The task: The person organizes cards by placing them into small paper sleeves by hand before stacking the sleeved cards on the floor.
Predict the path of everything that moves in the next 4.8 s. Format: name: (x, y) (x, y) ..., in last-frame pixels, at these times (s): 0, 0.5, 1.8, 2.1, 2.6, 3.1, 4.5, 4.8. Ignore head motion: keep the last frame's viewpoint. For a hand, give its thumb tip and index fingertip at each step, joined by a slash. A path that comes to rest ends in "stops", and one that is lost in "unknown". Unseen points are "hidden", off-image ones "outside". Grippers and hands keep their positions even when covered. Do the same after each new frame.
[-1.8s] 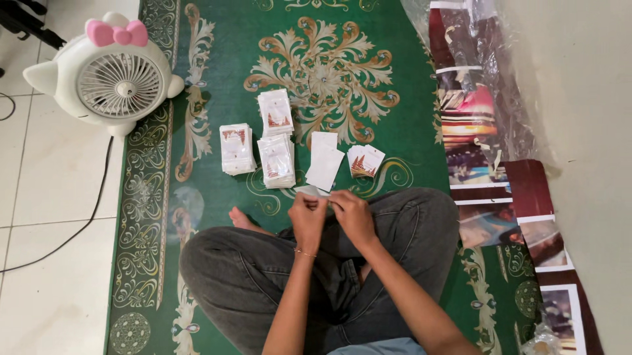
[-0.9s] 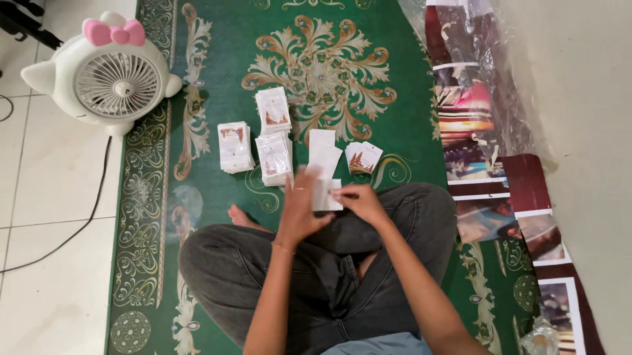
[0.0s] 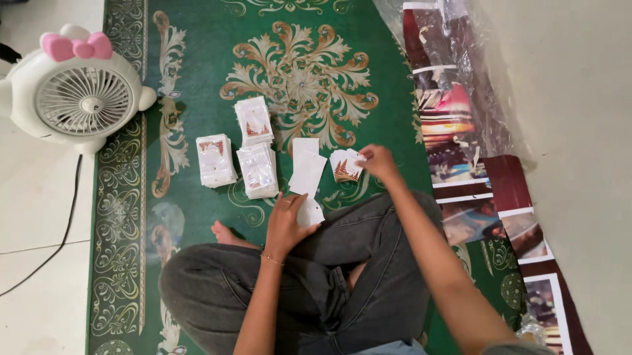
white card with red-brown print: (349, 165) (351, 162) (326, 194) (339, 191) (340, 209) (339, 211) (323, 214) (320, 203)
left hand: (317, 228)/(306, 195) (316, 220)/(299, 188) (324, 224)/(310, 193) (322, 223)/(306, 185) (322, 226)/(316, 184) (322, 230)/(325, 189) (327, 234)/(329, 190) (315, 218)/(294, 182)
right hand: (354, 166)/(356, 157) (359, 158)/(364, 151) (330, 206)/(325, 188) (340, 203)/(341, 172) (344, 217)/(335, 192) (345, 219)/(333, 194) (333, 214)/(334, 207) (339, 206)/(339, 200)

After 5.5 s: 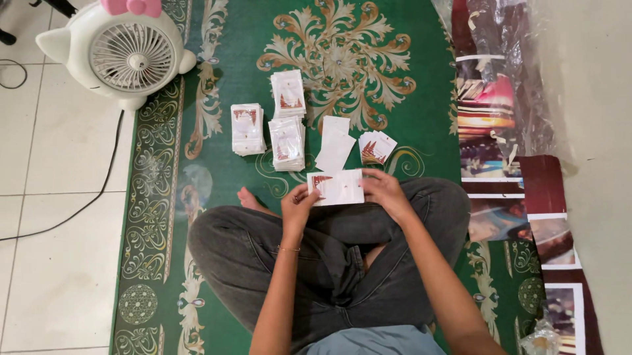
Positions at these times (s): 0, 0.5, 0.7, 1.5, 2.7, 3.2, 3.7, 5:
translucent white card sleeve: (336, 187) (307, 167) (293, 154) (285, 83) (288, 89) stops
white card with red-brown print: (331, 187) (304, 169) (292, 157) (285, 86) (289, 92) stops
translucent white card sleeve: (336, 153) (336, 153) (336, 153) (336, 153) (338, 150) (344, 175) (341, 173) (326, 170)
left hand: (319, 189)/(314, 181) (299, 180)/(290, 180) (292, 180)/(284, 181) (294, 188)/(293, 180) (320, 182)/(321, 177) (330, 192)/(330, 187) (334, 190)/(331, 195) (328, 177)/(329, 167)
right hand: (361, 182)/(361, 173) (324, 185)/(325, 180) (306, 163)/(308, 161) (276, 110)/(280, 111) (347, 151)/(346, 151) (335, 195)/(339, 192) (339, 189)/(341, 187) (339, 182)/(344, 178)

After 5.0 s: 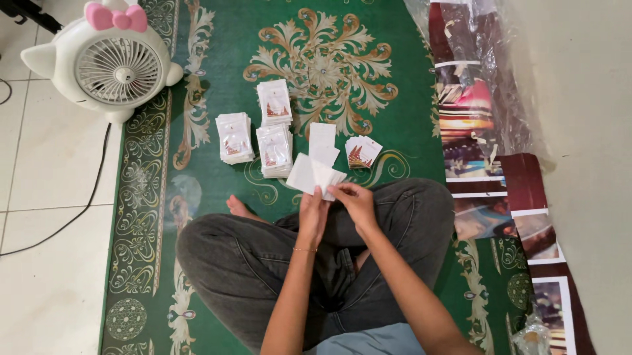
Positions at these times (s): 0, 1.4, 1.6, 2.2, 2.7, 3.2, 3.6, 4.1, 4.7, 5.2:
translucent white card sleeve: (315, 177) (326, 187) (326, 188) (324, 187) (319, 184) (322, 186) (326, 196) (323, 194) (321, 183) (317, 181)
white card with red-brown print: (362, 152) (362, 152) (362, 152) (362, 152) (367, 149) (358, 143) (343, 167) (353, 170) (351, 178) (350, 180)
left hand: (317, 184)/(317, 174) (330, 206)/(329, 168) (330, 204)/(332, 171) (331, 200)/(323, 170) (329, 197)/(314, 166) (336, 199)/(320, 167) (343, 209)/(329, 175) (341, 212)/(326, 175) (336, 203)/(325, 166) (336, 201)/(329, 161)
right hand: (328, 188)/(332, 184) (326, 196)/(325, 185) (326, 193)/(327, 183) (348, 165)/(350, 164) (373, 148)/(381, 142) (371, 145)/(374, 142) (352, 178)/(362, 154) (354, 190)/(351, 160) (352, 195)/(349, 183) (355, 193)/(354, 188)

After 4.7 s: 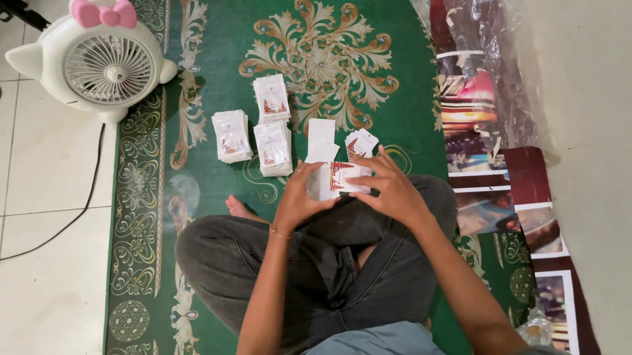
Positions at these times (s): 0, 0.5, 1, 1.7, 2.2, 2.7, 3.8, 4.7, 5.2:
translucent white card sleeve: (320, 182) (316, 180) (317, 185) (318, 191) (319, 194) (317, 197) (318, 219) (325, 224) (318, 213)
white card with red-brown print: (351, 177) (350, 180) (348, 183) (340, 187) (339, 191) (336, 195) (327, 209) (335, 214) (328, 206)
left hand: (336, 204)/(324, 165) (336, 201)/(328, 160) (336, 205)/(333, 165) (334, 210)/(332, 170) (331, 213)/(333, 173) (331, 218)/(331, 176) (317, 180)/(332, 202) (324, 188)/(327, 190) (327, 188)/(325, 185)
right hand: (352, 195)/(349, 183) (355, 193)/(354, 188) (353, 194)/(353, 191) (351, 194)/(348, 195) (346, 201)/(341, 200) (340, 209)/(333, 190) (339, 198)/(341, 191) (345, 204)/(346, 200) (341, 203)/(342, 197)

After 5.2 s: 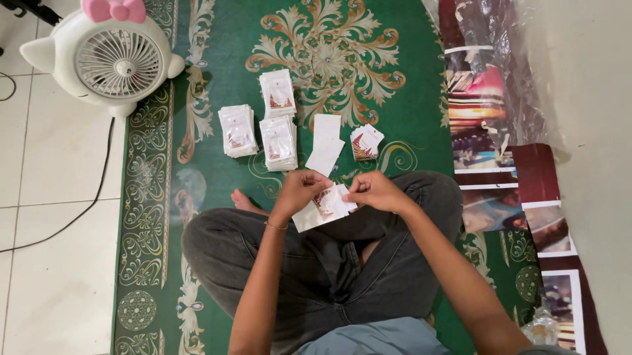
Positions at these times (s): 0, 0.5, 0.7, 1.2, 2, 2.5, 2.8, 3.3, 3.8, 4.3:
translucent white card sleeve: (322, 208) (317, 214) (321, 215) (335, 206) (305, 157) (277, 138) stops
white card with red-brown print: (332, 202) (324, 209) (326, 212) (335, 204) (303, 153) (276, 134) stops
translucent white card sleeve: (325, 156) (325, 156) (325, 156) (325, 156) (325, 156) (325, 156) (325, 156) (326, 148) (317, 146) (338, 160)
left hand: (331, 184)/(330, 181) (332, 188)/(331, 184) (337, 190)/(337, 186) (333, 205)/(334, 189) (270, 175)/(270, 173) (270, 181)/(270, 174) (271, 181)/(271, 173) (275, 181)/(278, 173) (311, 176)/(312, 171) (326, 179)/(328, 177)
right hand: (345, 199)/(346, 193) (336, 206)/(336, 195) (336, 208)/(334, 201) (339, 208)/(345, 200) (323, 170)/(323, 165) (294, 143)/(300, 143) (326, 151)/(332, 132) (339, 144)/(338, 138) (342, 149)/(342, 146) (327, 183)/(329, 176)

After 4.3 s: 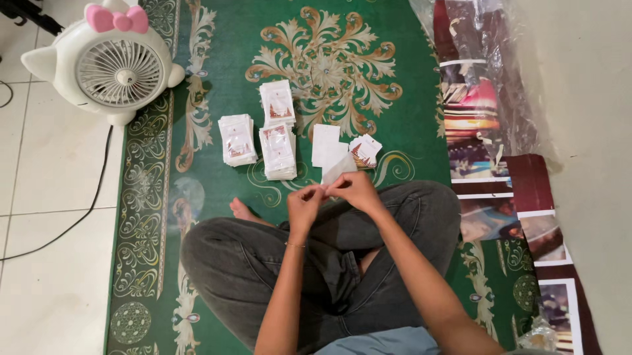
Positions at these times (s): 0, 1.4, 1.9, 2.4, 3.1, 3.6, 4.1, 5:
translucent white card sleeve: (338, 170) (308, 182) (316, 187) (322, 189) (335, 189) (329, 183) (326, 187) (335, 206)
white card with red-brown print: (366, 150) (366, 150) (366, 150) (366, 150) (366, 150) (366, 149) (369, 147) (351, 177)
left hand: (325, 188)/(326, 186) (304, 177)/(310, 166) (310, 183)/(302, 178) (317, 195)/(304, 165) (340, 207)/(333, 176) (340, 203)/(327, 174) (337, 204)/(323, 176) (346, 214)/(336, 182)
right hand: (326, 192)/(328, 185) (332, 195)/(330, 191) (334, 192)/(336, 186) (337, 192)/(338, 179) (355, 169)/(355, 169) (369, 149)/(380, 140) (380, 144)/(384, 142) (355, 196)/(354, 169)

